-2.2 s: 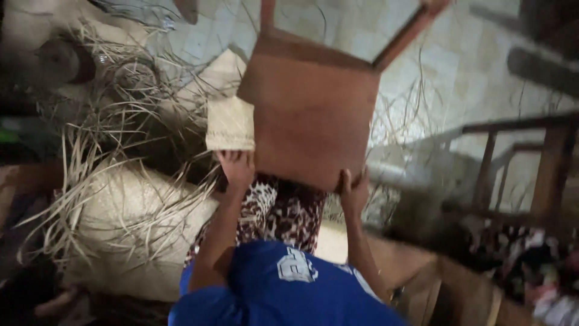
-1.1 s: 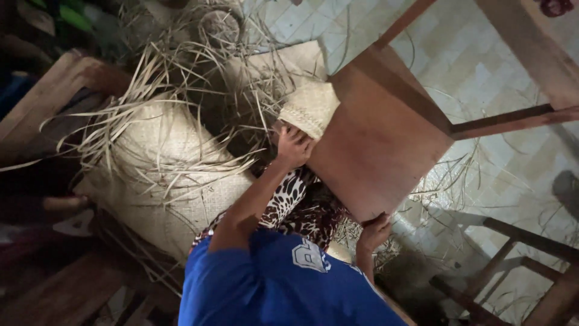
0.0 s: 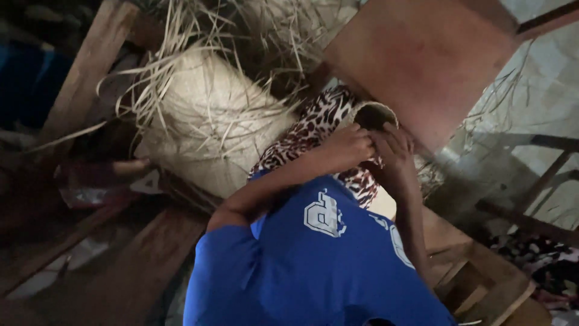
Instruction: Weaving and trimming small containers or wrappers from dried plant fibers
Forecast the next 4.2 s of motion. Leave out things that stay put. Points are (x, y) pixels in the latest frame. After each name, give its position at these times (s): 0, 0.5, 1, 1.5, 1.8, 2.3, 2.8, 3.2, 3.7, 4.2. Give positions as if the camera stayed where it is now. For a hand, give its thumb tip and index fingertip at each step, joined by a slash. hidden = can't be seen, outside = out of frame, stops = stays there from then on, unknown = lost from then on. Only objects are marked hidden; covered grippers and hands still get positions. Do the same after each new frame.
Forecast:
small woven basket: (371, 122) (370, 134) (358, 130) (364, 126) (380, 127) (416, 202) (413, 190) (446, 165) (447, 27) (443, 25)
tangled bunch of dried fiber strips: (204, 109) (204, 109) (204, 110) (179, 92) (196, 91) (208, 75) (208, 75) (208, 75) (208, 75) (181, 43)
left hand: (374, 148)/(364, 152) (266, 138)/(248, 91) (219, 131)/(214, 122) (175, 122)/(170, 134) (214, 148)/(223, 119) (192, 77)/(191, 68) (233, 60)/(234, 53) (228, 63)/(221, 54) (184, 49)/(171, 34) (171, 33)/(146, 25)
right hand: (358, 163)/(370, 133) (367, 153)/(378, 152) (354, 147)/(366, 150) (356, 143)/(371, 148) (365, 141)/(377, 148) (408, 208)/(414, 211) (400, 199)/(405, 199) (422, 181)/(428, 183) (430, 40)/(444, 19) (414, 50)/(438, 21)

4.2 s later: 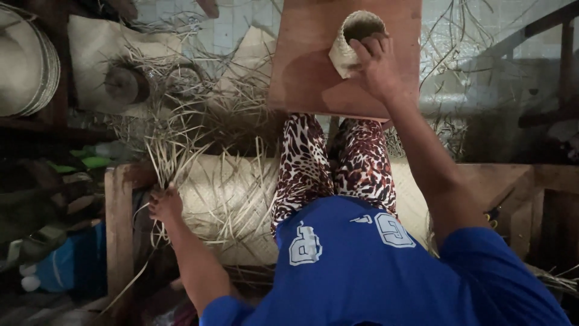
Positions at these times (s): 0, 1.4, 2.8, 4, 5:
wooden chair: (335, 68) (334, 82) (333, 87) stops
small woven basket: (356, 43) (340, 64) stops
few long dried fiber strips: hidden hidden (245, 157) (326, 123) (309, 138)
tangled bunch of dried fiber strips: (185, 190) (192, 202) (204, 209) stops
left hand: (172, 184)/(152, 192) (184, 195)/(174, 195) (246, 178)/(253, 176) (292, 168)/(272, 134) (294, 160)/(297, 155)
right hand: (349, 71)/(351, 43) (344, 126)/(350, 99) (275, 176)/(260, 165) (324, 120)/(314, 119) (297, 152)/(294, 143)

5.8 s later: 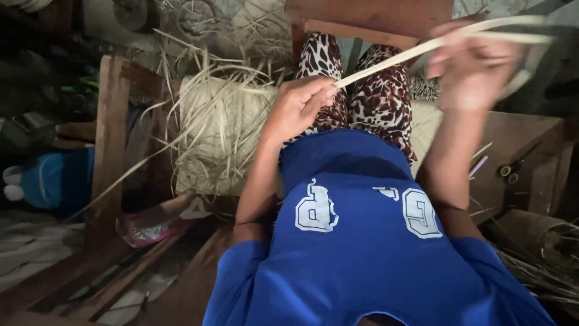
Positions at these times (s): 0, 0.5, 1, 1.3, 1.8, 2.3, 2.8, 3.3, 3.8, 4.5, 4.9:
few long dried fiber strips: (398, 59) (382, 72) (394, 81) (399, 73) (389, 51) (381, 69) (361, 42) (329, 47) (354, 30) (410, 40) (396, 43)
left hand: (327, 94)/(336, 80) (347, 92)/(356, 78) (344, 106)/(353, 100) (307, 111)/(315, 102) (346, 83)/(353, 79) (360, 81)/(351, 93) (374, 68)/(378, 49) outside (364, 36)/(388, 31) (396, 83)/(397, 61) (385, 90)/(396, 89)
right hand: (452, 30)/(448, 36) (409, 57)/(414, 49) (365, 96)/(360, 94) (495, 36)/(493, 48) (384, 82)/(388, 56) (371, 80)/(381, 54) (382, 72)/(374, 81) (370, 119)/(362, 118) (373, 72)/(367, 73) (399, 48)/(388, 47) (393, 45)/(376, 41)

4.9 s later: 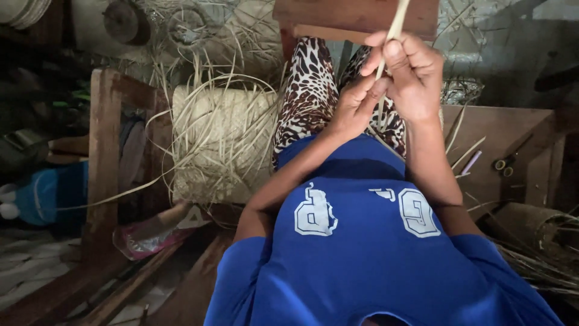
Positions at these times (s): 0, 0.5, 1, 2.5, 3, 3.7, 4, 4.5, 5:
few long dried fiber strips: (391, 41) (394, 53) (382, 49) (367, 36) (384, 30) (450, 37) (421, 33) (525, 29) (545, 44)
tangled bunch of dried fiber strips: (217, 131) (212, 123) (226, 108) (262, 144) (285, 139) (281, 133) (289, 130) (278, 123) (267, 121)
left hand: (382, 88)/(392, 87) (219, 74)/(218, 63) (239, 116)/(209, 98) (264, 173)/(261, 175) (252, 185)/(252, 183) (346, 71)/(362, 68) (364, 80)/(373, 77) (313, 96)/(319, 94) (290, 119)/(293, 121)
right hand: (388, 43)/(371, 39) (387, 54)/(375, 63) (373, 61)/(362, 68) (353, 51)/(344, 53) (363, 47)/(359, 45) (425, 44)/(409, 51) (385, 65)/(388, 48) (521, 22)/(511, 23) (541, 27)/(534, 22)

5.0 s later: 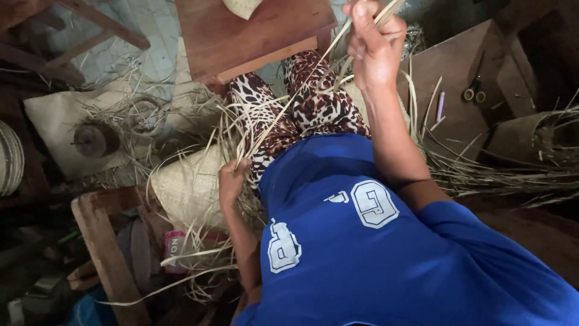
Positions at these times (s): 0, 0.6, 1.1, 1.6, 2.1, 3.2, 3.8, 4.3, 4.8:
few long dried fiber strips: (375, 20) (287, 53) (281, 57) (263, 66) (245, 68) (242, 66) (299, 34) (287, 44) (258, 76)
tangled bunch of dried fiber strips: (226, 177) (191, 180) (180, 200) (193, 192) (185, 200) (180, 200) (182, 202) (190, 207) (179, 215)
left hand: (244, 163)/(249, 163) (195, 131)/(192, 112) (228, 99)/(226, 80) (249, 103)/(243, 83) (223, 100)/(221, 88) (233, 98)/(220, 86) (246, 104)/(245, 95) (245, 136)/(245, 124) (256, 132)/(228, 104)
right hand: (361, 10)/(355, 8) (305, 94)/(298, 91) (283, 88)/(277, 93) (241, 93)/(229, 74) (234, 96)/(223, 85) (228, 91)/(214, 89) (291, 21)/(286, 29) (269, 48)/(267, 49) (244, 85)/(238, 88)

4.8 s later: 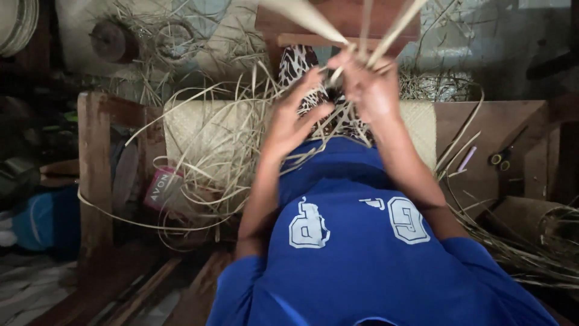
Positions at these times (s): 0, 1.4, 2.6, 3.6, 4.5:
few long dried fiber strips: (366, 53) (376, 67) (416, 123) (385, 84) (455, 139)
tangled bunch of dried fiber strips: (226, 158) (226, 158) (226, 158) (226, 158) (216, 168)
left hand: (330, 107)/(315, 67) (361, 72)/(368, 47) (242, 92)/(264, 97) (196, 77)/(195, 70) (134, 141)/(132, 145)
right hand: (346, 55)/(339, 55) (341, 92)/(341, 94) (487, 81)/(489, 86) (426, 91)/(436, 100) (126, 173)/(130, 185)

